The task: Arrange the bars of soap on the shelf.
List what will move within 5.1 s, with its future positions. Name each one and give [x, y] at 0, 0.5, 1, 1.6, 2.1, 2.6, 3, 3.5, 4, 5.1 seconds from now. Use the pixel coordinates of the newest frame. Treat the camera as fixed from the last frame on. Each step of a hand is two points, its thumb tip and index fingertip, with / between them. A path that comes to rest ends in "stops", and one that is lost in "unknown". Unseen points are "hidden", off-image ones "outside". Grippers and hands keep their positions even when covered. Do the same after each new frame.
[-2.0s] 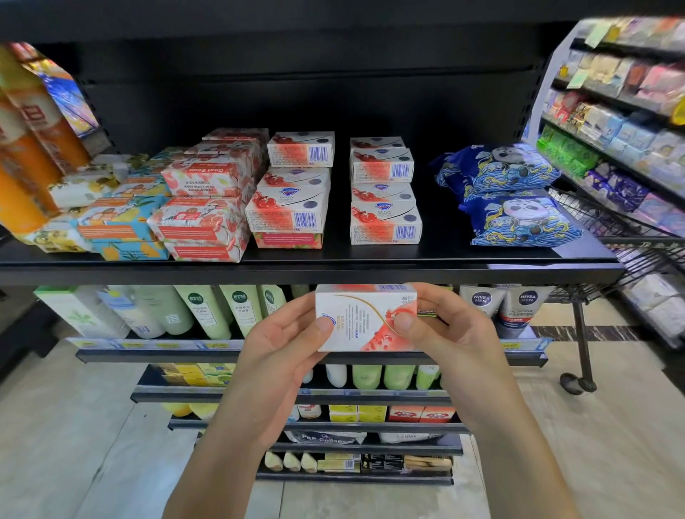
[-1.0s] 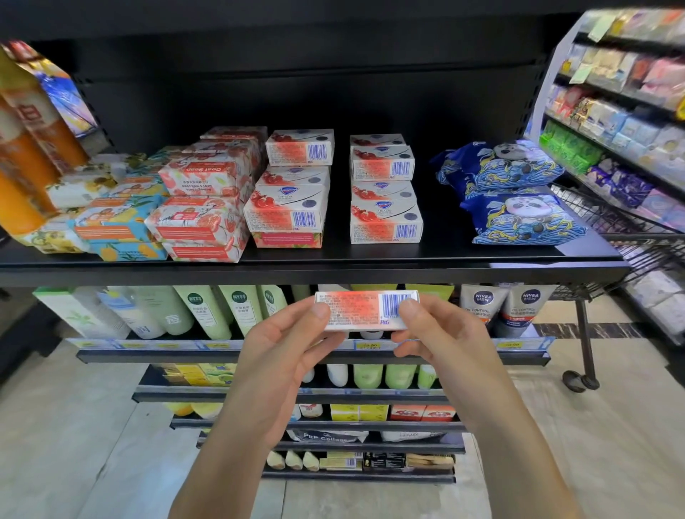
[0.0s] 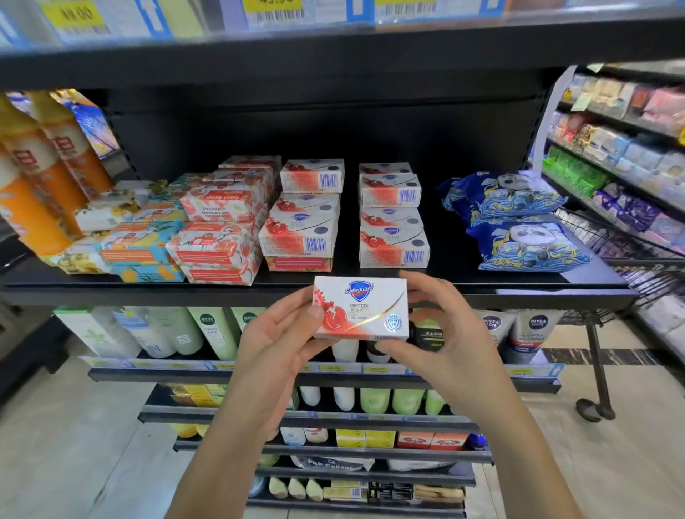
white and red pomegranate soap box: [361, 308] [324, 198] [305, 188] stops
white and red pomegranate soap box: [390, 189] [390, 189] [390, 189] [387, 185] [391, 202] [373, 304] [372, 335] [380, 333] [375, 333] [375, 338]
left hand: [319, 313]/[324, 291] [321, 305]/[311, 277] [316, 300]/[310, 277] [316, 300]/[310, 277] [317, 298]/[310, 275] [336, 305]/[339, 286] [334, 336]/[328, 304] [333, 331]/[331, 299] [330, 327]/[350, 329] [331, 333]/[347, 326]
right hand: [380, 347]/[398, 276] [333, 224]/[350, 189] [325, 192]/[349, 173] [389, 202]/[407, 182] [389, 222]/[422, 184] [376, 337]/[410, 268] [406, 326]/[399, 305] [413, 335]/[409, 301] [398, 345]/[406, 304] [400, 366]/[409, 299]

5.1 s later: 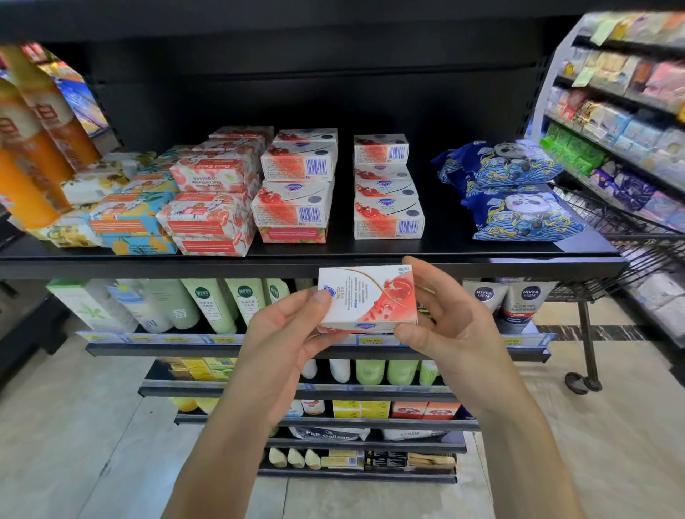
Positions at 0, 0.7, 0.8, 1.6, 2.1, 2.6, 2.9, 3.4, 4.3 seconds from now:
white and red pomegranate soap box: [367, 297] [370, 307] [369, 305] [369, 311] [369, 298] [337, 262] [307, 184] [288, 178] [288, 178]
left hand: [325, 298]/[342, 294] [332, 310]/[331, 282] [323, 298]/[337, 284] [329, 311]/[331, 294] [318, 292]/[324, 283] [291, 270]/[296, 257] [295, 267]/[290, 249] [311, 278]/[304, 256] [313, 269]/[309, 248]
right hand: [393, 329]/[402, 266] [406, 306]/[401, 282] [402, 312]/[400, 280] [408, 308]/[398, 295] [399, 327]/[408, 276] [356, 292]/[374, 230] [322, 209]/[345, 154] [303, 185]/[328, 151] [390, 249]/[412, 206]

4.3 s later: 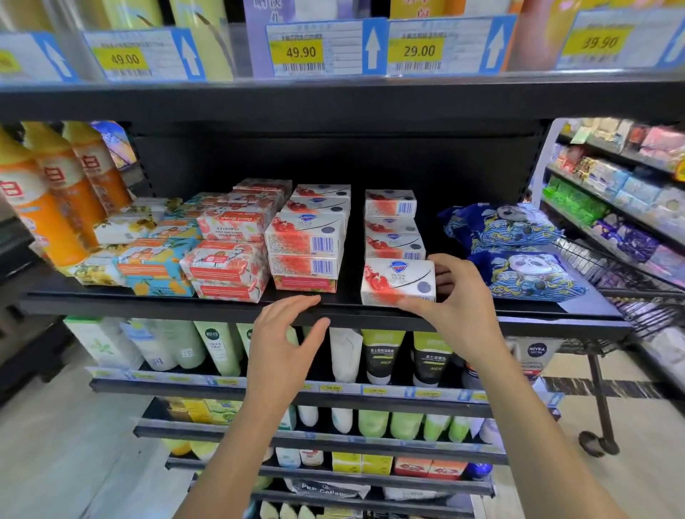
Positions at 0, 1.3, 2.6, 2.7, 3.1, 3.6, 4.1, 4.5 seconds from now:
white and red pomegranate soap box: [398, 282] [347, 293] [299, 319] [302, 319] [334, 320] [366, 316] [364, 321] [367, 325]
left hand: [323, 319]/[321, 299] [305, 305]/[331, 311] [290, 320]/[312, 319] [292, 320]/[314, 317] [318, 326]/[328, 307] [335, 326]/[340, 301] [336, 323]/[338, 320] [345, 329]/[335, 311]
right hand: [398, 304]/[420, 263] [385, 331]/[392, 298] [361, 358]/[376, 294] [358, 357]/[376, 292] [387, 316]/[381, 308] [402, 323]/[399, 300] [394, 338]/[401, 297] [398, 319]/[396, 315]

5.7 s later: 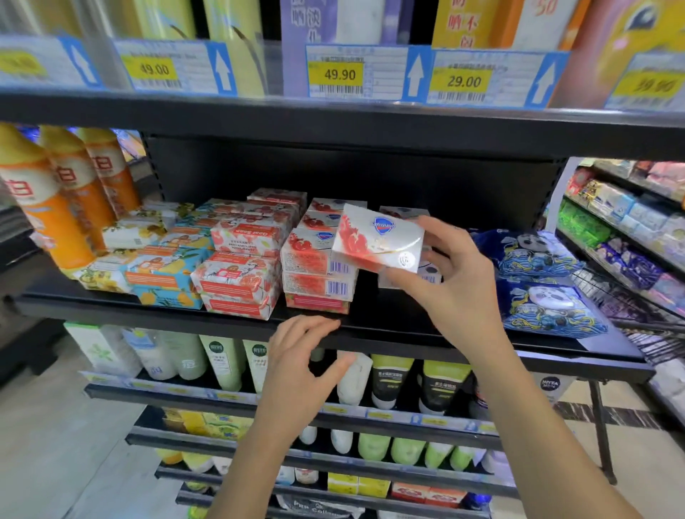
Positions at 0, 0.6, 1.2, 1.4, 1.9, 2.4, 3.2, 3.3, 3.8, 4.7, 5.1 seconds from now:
white and red pomegranate soap box: [378, 241] [341, 193] stops
white and red pomegranate soap box: [412, 275] [412, 275] [408, 269] [402, 273] [415, 314] [386, 362] [382, 365] [382, 364] [376, 367] stops
left hand: [355, 350]/[342, 323] [346, 344]/[341, 321] [345, 345]/[340, 324] [346, 343]/[340, 324] [347, 337]/[343, 311] [353, 363]/[351, 344] [332, 360]/[350, 352] [325, 360]/[351, 362] [337, 367]/[344, 354] [333, 363]/[349, 362] [337, 372]/[340, 352]
right hand: [388, 274]/[414, 223] [351, 196]/[370, 174] [401, 284]/[427, 252] [406, 291]/[421, 265] [424, 347]/[449, 292] [398, 398]/[417, 327] [411, 383]/[410, 346] [414, 385]/[413, 344] [413, 373]/[403, 347] [398, 404]/[398, 344] [402, 370]/[400, 347]

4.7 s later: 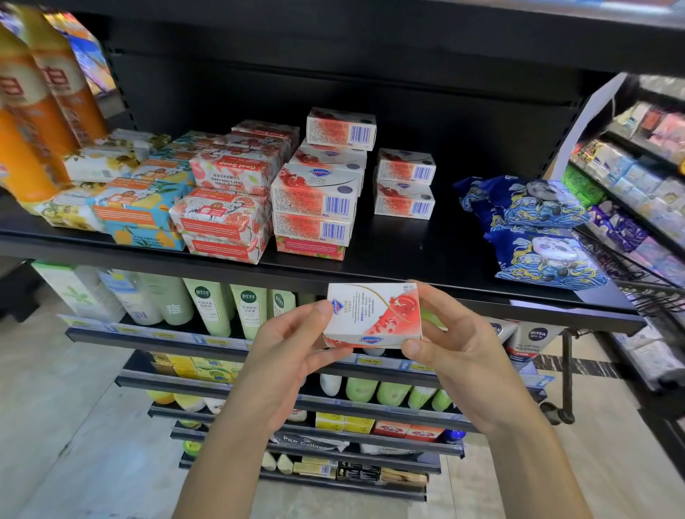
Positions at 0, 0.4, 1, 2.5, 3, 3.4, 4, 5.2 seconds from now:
white and red pomegranate soap box: [372, 315] [368, 317] [376, 319] [368, 314] [361, 273] [354, 143] [335, 144] [335, 144]
white and red pomegranate soap box: [405, 200] [405, 200] [405, 200] [405, 200] [405, 200] [405, 200] [405, 200] [417, 231]
left hand: [329, 309]/[345, 309] [332, 319]/[336, 299] [331, 314]/[340, 298] [322, 311]/[338, 305] [314, 272]/[323, 255] [335, 293]/[326, 271] stops
right hand: [396, 351]/[398, 292] [402, 318]/[398, 295] [407, 331]/[401, 299] [399, 357]/[405, 288] [378, 309]/[399, 244] [360, 172]/[394, 124] [397, 153]/[412, 147] [419, 256]/[456, 226]

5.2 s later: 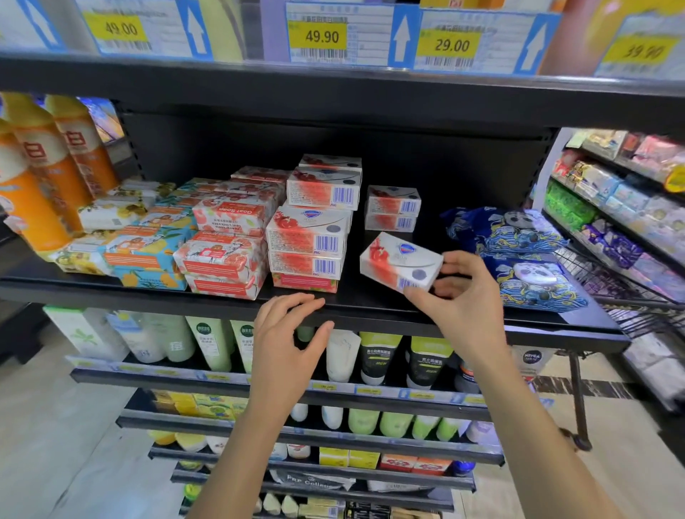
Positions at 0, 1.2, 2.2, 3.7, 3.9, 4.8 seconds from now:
white and red pomegranate soap box: [400, 264] [354, 359] [352, 361] [351, 361] [351, 357] [346, 363]
left hand: [326, 321]/[321, 300] [316, 348]/[327, 327] [322, 350]/[324, 326] [319, 353]/[329, 332] [307, 342]/[324, 339] [328, 344]/[322, 319]
right hand: [405, 287]/[439, 257] [386, 357]/[390, 329] [387, 348]/[380, 333] [390, 358]/[389, 332] [390, 363]/[390, 331] [378, 362]/[375, 332]

